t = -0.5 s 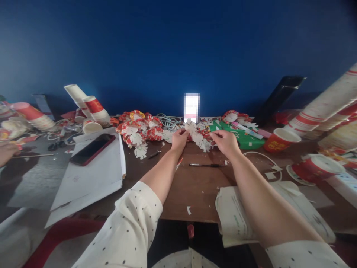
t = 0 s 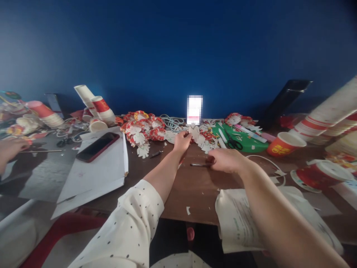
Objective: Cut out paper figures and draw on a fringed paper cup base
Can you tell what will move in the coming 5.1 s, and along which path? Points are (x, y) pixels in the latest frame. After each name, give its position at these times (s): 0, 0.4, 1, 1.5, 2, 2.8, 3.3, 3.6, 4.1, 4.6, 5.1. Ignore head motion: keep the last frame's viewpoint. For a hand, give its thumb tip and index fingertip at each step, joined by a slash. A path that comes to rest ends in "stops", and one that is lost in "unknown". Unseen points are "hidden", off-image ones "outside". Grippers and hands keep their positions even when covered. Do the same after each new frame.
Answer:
black and clear pen: (206, 165) (212, 141) (229, 135) (236, 134) (233, 134) (227, 135) (226, 142) (224, 143) (218, 141) (221, 145) (224, 143)
fringed paper cup base: (201, 139) (201, 139) (201, 139) (201, 139) (201, 138) (194, 120) (206, 133) (206, 134) (192, 130) (196, 132) (200, 135)
white cut-out paper figure: (194, 132) (195, 132) (200, 136) (208, 166) stops
white cut-out paper figure: (207, 147) (207, 147) (207, 147) (207, 147) (207, 147) (207, 147) (207, 147) (207, 147) (206, 149) (216, 139) hidden
left hand: (192, 134)/(192, 136) (192, 133)/(192, 135) (196, 137)/(197, 139) (201, 149)/(197, 152) (196, 142)/(197, 141) (199, 125)/(198, 126) (212, 139)/(208, 139) (210, 138)/(206, 138) (193, 133)/(192, 137) unknown
right hand: (214, 165)/(211, 162) (211, 148)/(211, 146) (219, 134)/(221, 135) (226, 133)/(224, 134) (222, 135)/(222, 135) (216, 137)/(213, 136) (212, 136)/(215, 140) (211, 137)/(216, 140) (205, 146)/(205, 145) (212, 150)/(213, 151) (212, 138)/(214, 146)

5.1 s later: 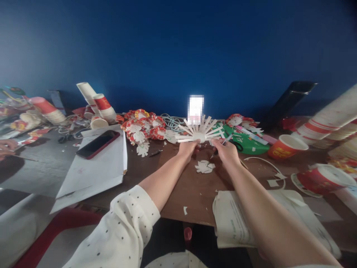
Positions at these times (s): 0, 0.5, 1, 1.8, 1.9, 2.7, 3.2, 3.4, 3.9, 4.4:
fringed paper cup base: (200, 136) (198, 142) (198, 142) (195, 142) stops
left hand: (201, 140)/(197, 139) (193, 142)/(188, 141) (196, 153)/(201, 151) (203, 153)/(199, 151) (204, 153)/(199, 151) (203, 155)/(201, 151) stops
right hand: (212, 139)/(214, 147) (213, 144)/(215, 150) (213, 145)/(213, 150) (215, 137)/(214, 138) (214, 138)/(213, 138) (212, 137)/(211, 140) (212, 140)/(209, 139) (209, 142)/(208, 140) stops

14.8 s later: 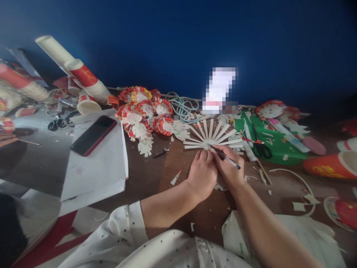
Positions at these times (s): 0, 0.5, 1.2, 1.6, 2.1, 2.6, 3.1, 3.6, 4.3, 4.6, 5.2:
black and clear pen: (226, 156) (226, 156) (226, 157) (236, 158) (236, 157) (232, 158) (231, 157) stops
right hand: (213, 149)/(213, 146) (212, 150)/(213, 146) (212, 150)/(213, 146) (220, 147)/(221, 144) (221, 147)/(222, 145) (219, 148)/(219, 147) (218, 149)/(217, 147) stops

